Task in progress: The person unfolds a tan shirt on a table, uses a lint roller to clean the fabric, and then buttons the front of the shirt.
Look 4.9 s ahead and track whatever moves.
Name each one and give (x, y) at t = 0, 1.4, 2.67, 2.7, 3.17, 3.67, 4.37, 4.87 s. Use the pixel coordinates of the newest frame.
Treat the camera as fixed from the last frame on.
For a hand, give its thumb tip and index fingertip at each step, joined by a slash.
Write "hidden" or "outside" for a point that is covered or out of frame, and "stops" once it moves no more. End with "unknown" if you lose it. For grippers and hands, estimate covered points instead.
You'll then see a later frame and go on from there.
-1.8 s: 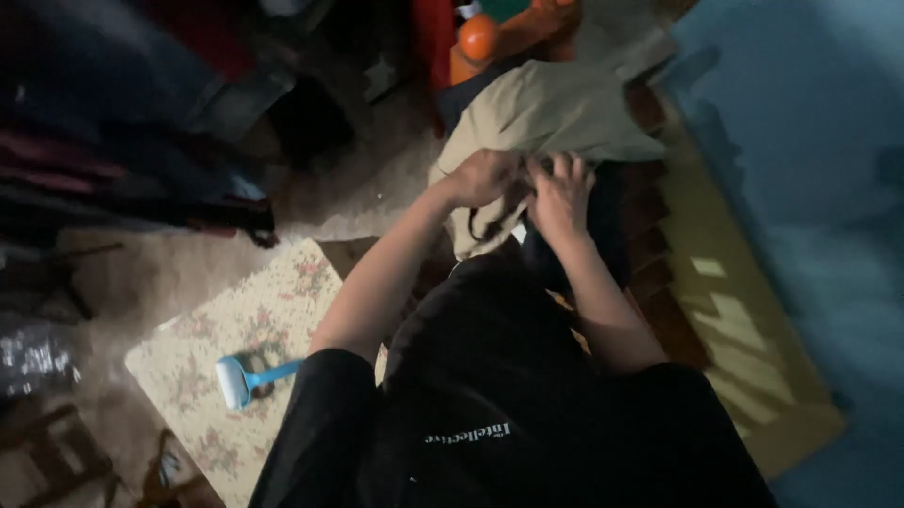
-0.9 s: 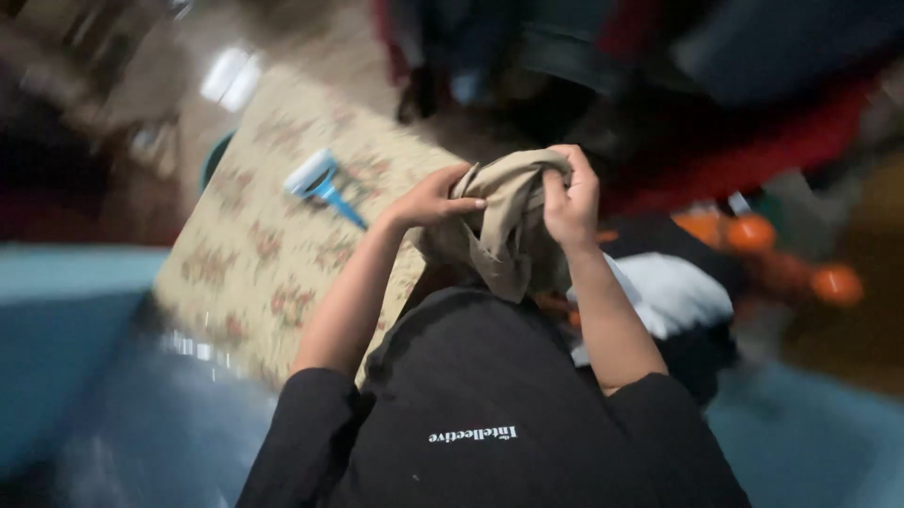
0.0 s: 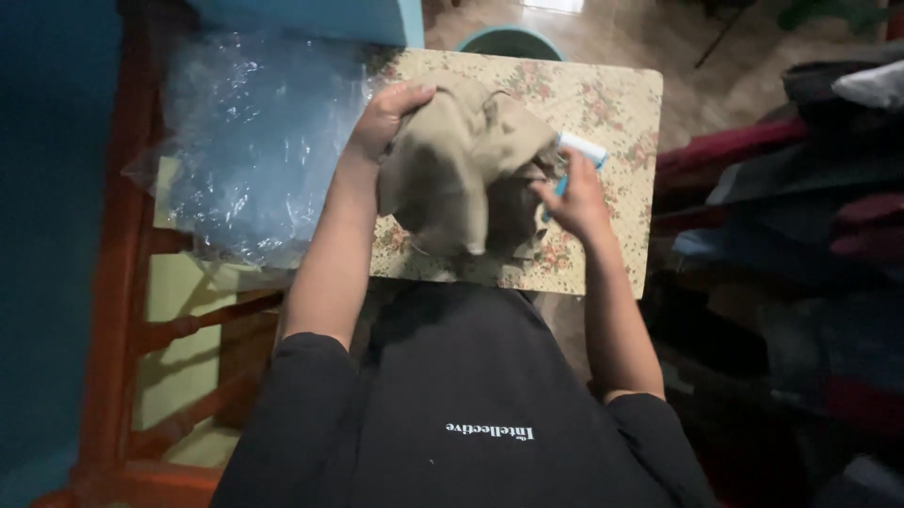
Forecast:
tan button-up shirt: (463, 167) (479, 154) (465, 144) (465, 136) (456, 99) (461, 108) (464, 148) (462, 142)
left hand: (432, 91)/(441, 93) (450, 114)/(417, 120) (370, 94)/(371, 91) (364, 84)/(368, 76) (224, 16)/outside (320, 14)/outside (405, 218)/(381, 211) (393, 204)/(387, 203)
right hand: (534, 184)/(557, 154) (529, 113)/(521, 100) (592, 106)/(580, 104) (600, 102)/(591, 100) (713, 47)/(735, 65) (606, 2)/outside (560, 202)/(584, 191) (554, 203)/(576, 186)

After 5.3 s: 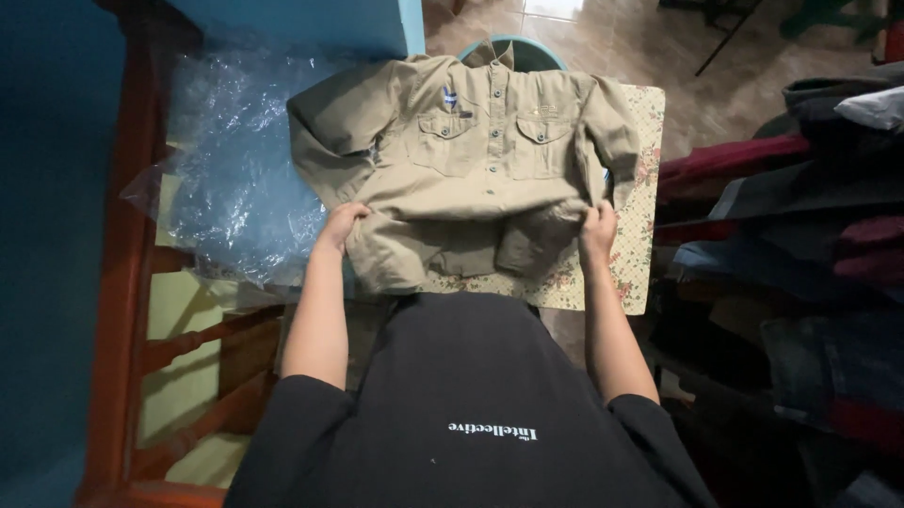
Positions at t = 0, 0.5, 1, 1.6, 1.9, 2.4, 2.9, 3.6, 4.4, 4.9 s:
tan button-up shirt: (480, 162) (475, 164) (470, 164) (472, 165) (471, 163) (471, 163) (475, 165) (482, 167) (478, 185) (478, 193)
blue lint roller: (609, 181) (609, 181) (587, 178) (640, 214) (578, 190) (379, 168) (297, 181) stops
left hand: (373, 210)/(370, 204) (405, 220)/(373, 197) (380, 228)/(367, 224) (365, 220)/(354, 214) (444, 223)/(440, 215) (396, 191)/(389, 189) (311, 202)/(288, 196) (380, 223)/(373, 225) (365, 273)/(357, 272) (378, 280)/(374, 279)
right hand: (585, 208)/(583, 211) (553, 200)/(561, 187) (558, 205)/(574, 200) (633, 241)/(646, 241) (551, 225)/(562, 227) (482, 216)/(494, 194) (543, 214)/(580, 197) (596, 221)/(597, 223) (572, 290)/(585, 289) (568, 276)/(592, 260)

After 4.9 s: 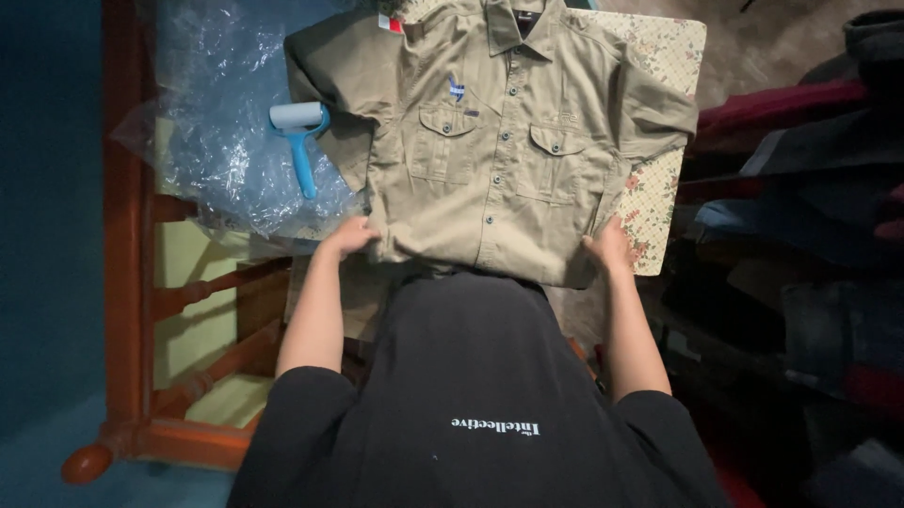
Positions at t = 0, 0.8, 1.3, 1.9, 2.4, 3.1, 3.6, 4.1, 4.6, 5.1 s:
tan button-up shirt: (494, 148) (493, 147) (493, 151) (488, 160) (484, 161) (488, 171) stops
left hand: (388, 239)/(384, 238) (362, 249)/(355, 245) (378, 208)/(368, 195) (389, 217)/(380, 220) (452, 176)/(444, 176) (492, 114)/(489, 102) (500, 109)/(506, 100) (498, 118)/(503, 108) stops
right hand: (586, 239)/(612, 223) (589, 222)/(599, 189) (561, 197)/(584, 165) (563, 196)/(569, 173) (512, 108)/(504, 94) (508, 98)/(504, 94) (511, 106)/(507, 101) (511, 111)/(506, 105) (508, 115)/(504, 109) (504, 119)/(499, 107)

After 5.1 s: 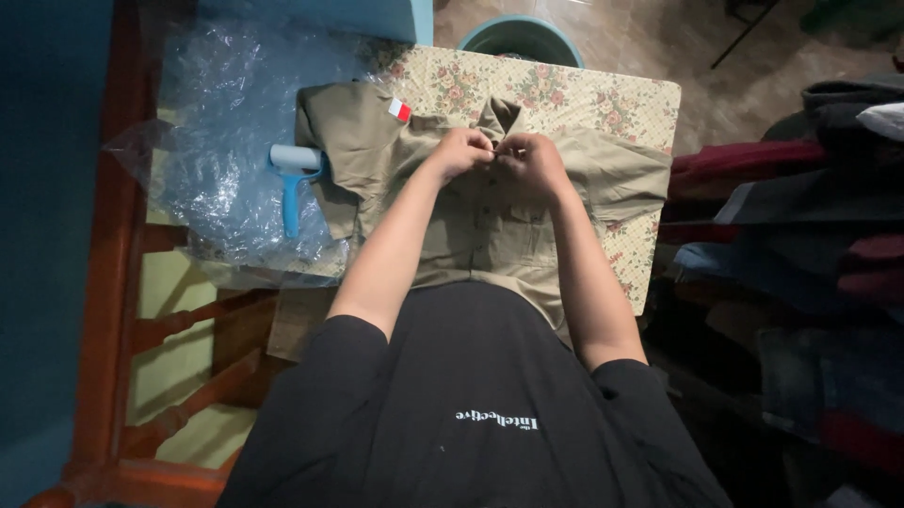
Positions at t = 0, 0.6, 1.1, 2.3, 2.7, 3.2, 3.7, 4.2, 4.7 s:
left hand: (494, 155)/(494, 149) (496, 143)/(499, 139) (497, 140)/(501, 137) (503, 152)/(508, 147) (504, 151)/(508, 148) (506, 153)/(508, 152) (501, 165)/(505, 166) stops
right hand: (500, 160)/(495, 149) (502, 152)/(501, 145) (505, 146)/(505, 144) (508, 152)/(507, 144) (508, 152)/(509, 145) (511, 153)/(512, 144) (519, 140)/(519, 134) (521, 158)/(516, 142) (509, 165)/(507, 163)

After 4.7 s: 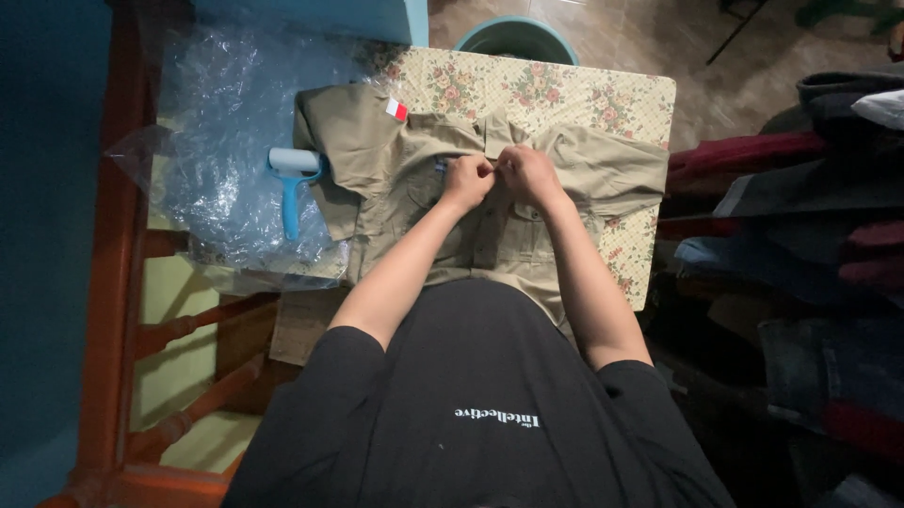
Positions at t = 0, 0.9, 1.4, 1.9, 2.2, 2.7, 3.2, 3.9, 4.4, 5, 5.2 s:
left hand: (490, 173)/(493, 170) (493, 176)/(497, 171) (496, 174)/(496, 166) (496, 174)/(499, 168) (491, 176)/(494, 173) (493, 172)/(495, 169) (488, 196)/(491, 194) (488, 198)/(494, 190) (489, 183)/(491, 180) stops
right hand: (503, 168)/(501, 166) (502, 179)/(495, 171) (502, 178)/(498, 173) (508, 179)/(502, 169) (507, 179)/(499, 170) (506, 172)/(501, 169) (519, 160)/(509, 158) (495, 186)/(500, 185) stops

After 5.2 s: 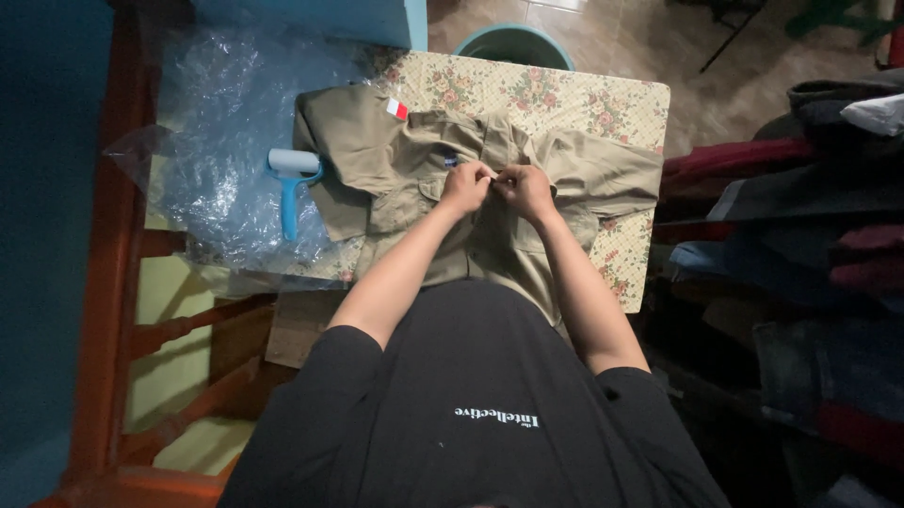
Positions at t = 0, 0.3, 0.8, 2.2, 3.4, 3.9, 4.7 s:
left hand: (489, 177)/(492, 176) (495, 190)/(496, 189) (493, 177)/(495, 172) (494, 199)/(496, 192) (494, 192)/(494, 189) (498, 214)/(492, 213) (493, 196)/(491, 196)
right hand: (500, 183)/(497, 180) (508, 176)/(506, 173) (542, 148)/(544, 140) (502, 202)/(499, 197) (521, 169)/(511, 154) (495, 211)/(492, 202) (497, 205)/(492, 195)

